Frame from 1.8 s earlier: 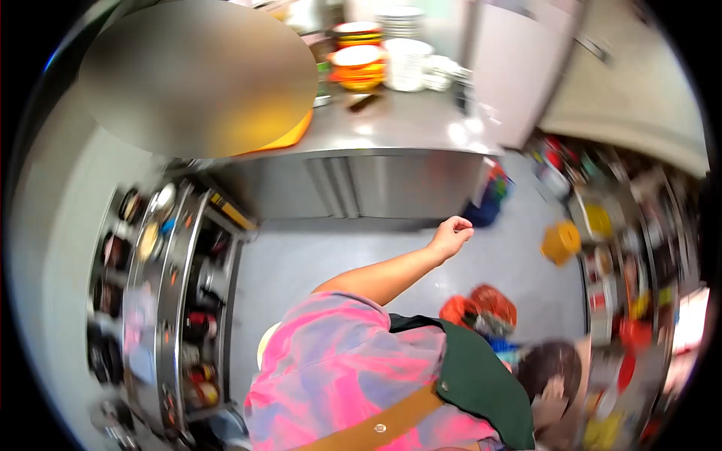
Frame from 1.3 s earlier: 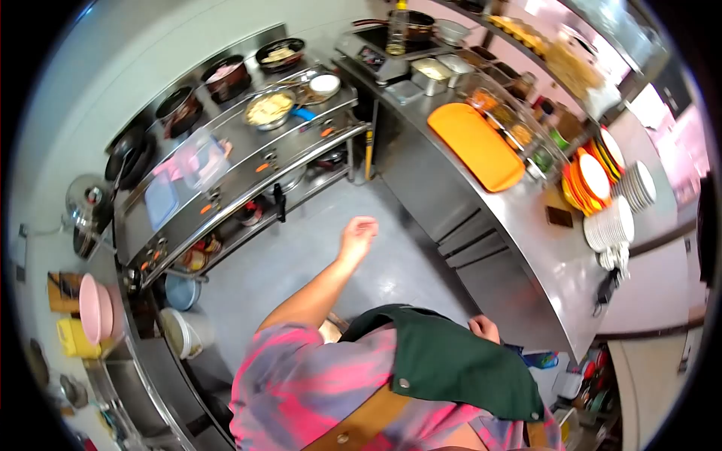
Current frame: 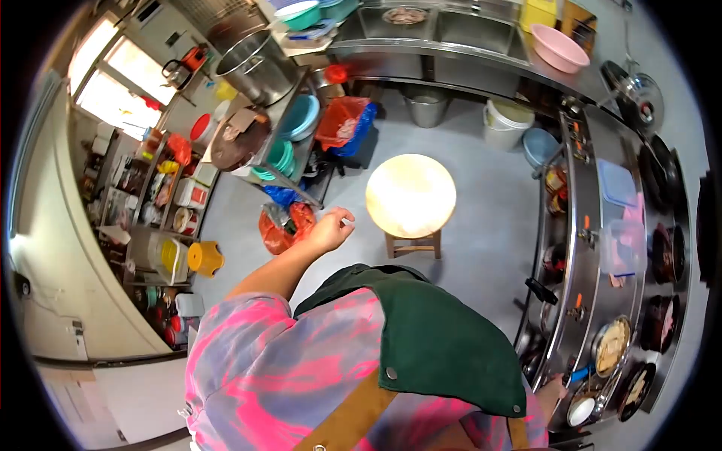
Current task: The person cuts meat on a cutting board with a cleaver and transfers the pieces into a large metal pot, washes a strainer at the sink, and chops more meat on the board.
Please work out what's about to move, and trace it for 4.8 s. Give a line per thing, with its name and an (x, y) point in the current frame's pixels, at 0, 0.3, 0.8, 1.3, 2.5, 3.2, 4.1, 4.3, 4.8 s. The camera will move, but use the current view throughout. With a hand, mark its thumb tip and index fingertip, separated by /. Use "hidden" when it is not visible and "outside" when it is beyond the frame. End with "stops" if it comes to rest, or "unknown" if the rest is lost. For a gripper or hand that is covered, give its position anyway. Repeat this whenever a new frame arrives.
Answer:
cleaver with wooden handle: (239, 122) (239, 122) (239, 122) (238, 117) (221, 112) (217, 121) (225, 120) (207, 117) (221, 123)
left hand: (351, 227)/(350, 221) (292, 223)/(291, 218) (223, 181)/(224, 180) (231, 132)/(223, 140) stops
right hand: (565, 391)/(555, 384) (555, 326)/(555, 324) (323, 145)/(324, 136) (254, 120)/(256, 110) (233, 105)/(234, 102) (226, 111)/(230, 110) (231, 110)/(235, 108) (215, 106)/(219, 104) (228, 113)/(232, 111)

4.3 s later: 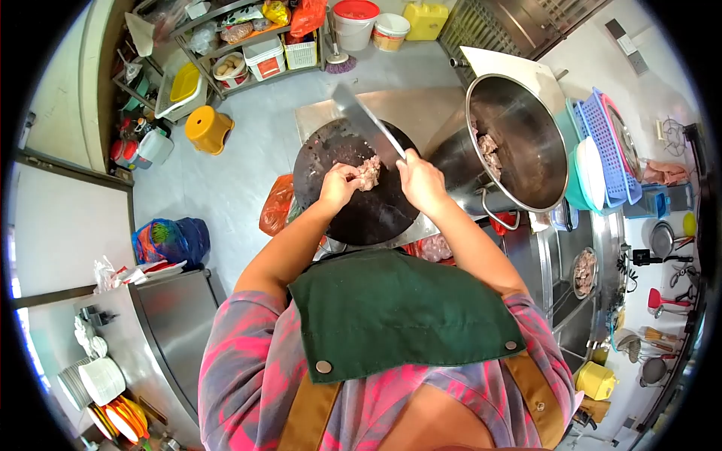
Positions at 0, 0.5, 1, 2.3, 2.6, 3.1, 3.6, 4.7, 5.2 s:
cleaver with wooden handle: (370, 129) (373, 145) (392, 90) (388, 150) (384, 89) (385, 154) (363, 151) (389, 162) (377, 179)
raw meat chunk: (368, 173) (365, 177) (368, 173) (364, 177) (365, 174) (363, 180) (365, 178) (369, 181) (364, 187)
right hand: (400, 163)/(409, 162) (397, 170)/(404, 170) (412, 141)/(423, 146) (403, 171)/(404, 177) (411, 140)/(422, 141) (402, 173)/(406, 181) (389, 183)/(393, 181) (413, 202)/(422, 203) (410, 217)/(415, 216)

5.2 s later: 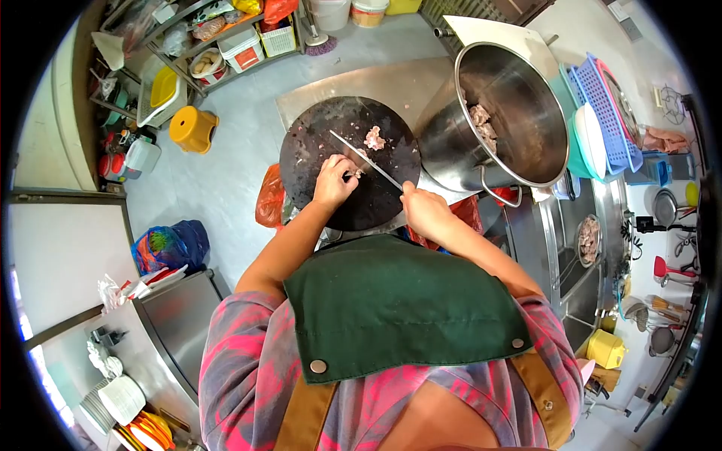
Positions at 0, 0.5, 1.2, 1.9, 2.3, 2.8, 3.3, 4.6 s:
cleaver with wooden handle: (368, 161) (336, 150) (337, 124) (328, 127) (339, 120) (333, 125) (331, 127) (315, 140)
raw meat chunk: (354, 171) (342, 151) (338, 145) (333, 149) (335, 143) (333, 146) (331, 151) (336, 163)
left hand: (352, 176)/(353, 168) (338, 161)/(338, 157) (330, 147)/(328, 146) (327, 157)/(322, 152) (330, 157)/(327, 156) (343, 157)/(337, 149) (338, 153)/(331, 150) (330, 177)/(329, 171)
right hand: (406, 199)/(411, 197) (380, 177)/(382, 175) (376, 156)/(380, 150) (363, 156)/(369, 152) (371, 143)/(377, 135) (364, 156)/(367, 152) (361, 155)/(365, 152) (352, 166)/(355, 163)

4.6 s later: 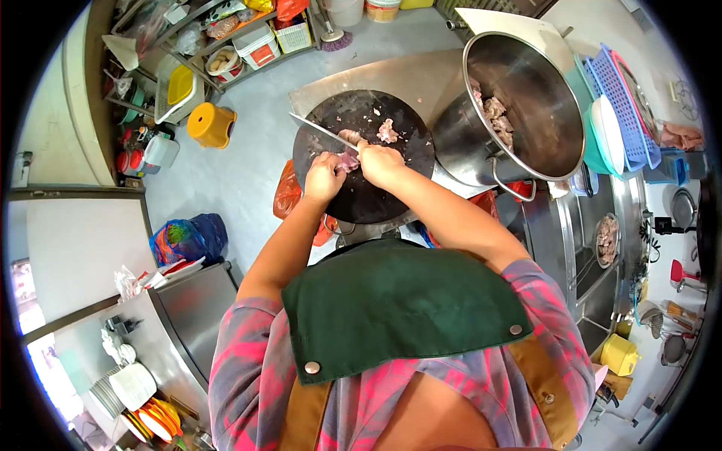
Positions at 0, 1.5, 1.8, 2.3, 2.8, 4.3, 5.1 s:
cleaver with wooden handle: (326, 133) (403, 141) (396, 136) (365, 124) (374, 131) (360, 120) (336, 132)
raw meat chunk: (347, 156) (350, 153) (350, 141) (354, 146) (356, 148) (358, 150) (340, 148)
left hand: (341, 170)/(340, 164) (349, 148)/(346, 146) (353, 166)/(355, 157) (353, 161)/(350, 157) (359, 163)/(354, 146) (359, 154)/(354, 149) (345, 152)/(344, 156)
right hand: (363, 158)/(366, 155) (428, 175)/(434, 178) (423, 175)/(431, 175) (399, 159)/(407, 160) (404, 162)/(412, 161) (382, 152)/(387, 153) (375, 165)/(382, 164)

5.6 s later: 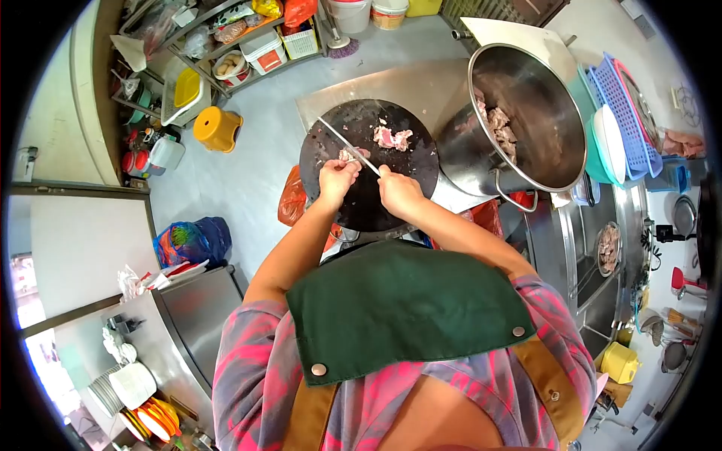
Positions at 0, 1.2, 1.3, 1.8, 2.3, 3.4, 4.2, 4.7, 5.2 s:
cleaver with wooden handle: (351, 148) (359, 131) (356, 130) (360, 130) (372, 145) (361, 114) (436, 161) (421, 163) (357, 170)
raw meat chunk: (351, 157) (356, 157) (354, 157) (361, 153) (355, 162) (360, 163) (373, 165) (393, 169) (352, 162)
left hand: (356, 161)/(350, 163) (354, 167)/(350, 163) (352, 165)/(350, 162) (362, 164)/(353, 151) (356, 169)/(348, 161) (359, 176)/(352, 162) (381, 175)/(379, 130) (388, 176)/(395, 147) (364, 163)/(348, 142)
right hand: (382, 182)/(386, 179) (391, 167)/(396, 166) (387, 164)/(393, 163) (393, 160)/(397, 156) (402, 177)/(408, 176) (395, 152)/(401, 149) (451, 197)/(457, 198) (427, 191)/(426, 193) (366, 199)/(370, 201)

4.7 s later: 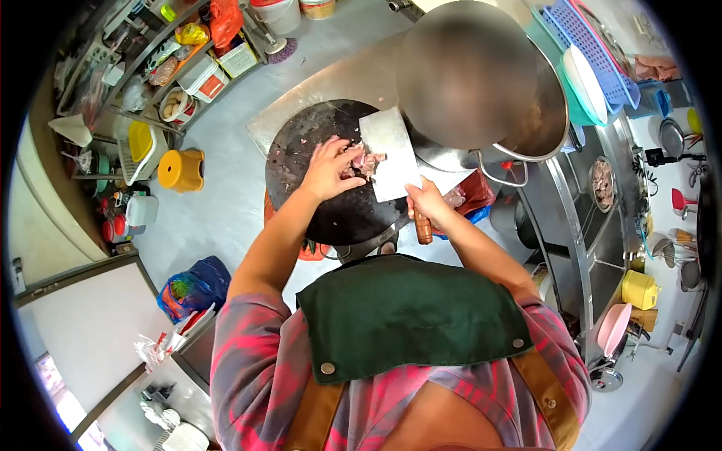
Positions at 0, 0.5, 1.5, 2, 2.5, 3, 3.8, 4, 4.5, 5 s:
cleaver with wooden handle: (391, 157) (327, 185) (595, 224) (586, 217) (609, 228) (609, 279) (622, 261) (628, 250) (631, 214) (619, 199)
raw meat chunk: (364, 163) (322, 169) (459, 98) (459, 98) (459, 98) (459, 98) (459, 98) (459, 98) (459, 98) hidden
metal mesh strainer with meat: (601, 184) (601, 184) (601, 184) (601, 184) (601, 184) (601, 184) (613, 186) (609, 195) (530, 239) (372, 252)
left hand: (361, 183)/(359, 150) (332, 176)/(308, 160) (428, 56)/(408, 30) (355, 220)/(324, 200) (500, 201)/(498, 193) (586, 197)/(584, 195) (604, 200)/(602, 201) (597, 210)/(596, 210) (515, 294)/(513, 286) (398, 281)/(397, 287)
right hand: (406, 185)/(406, 187) (345, 213)/(350, 213) (571, 258)/(573, 253) (564, 255)/(565, 253) (594, 259)/(595, 254) (595, 289)/(595, 289) (613, 275)/(614, 273) (617, 266)/(618, 266) (620, 242)/(620, 240) (605, 232)/(601, 231)

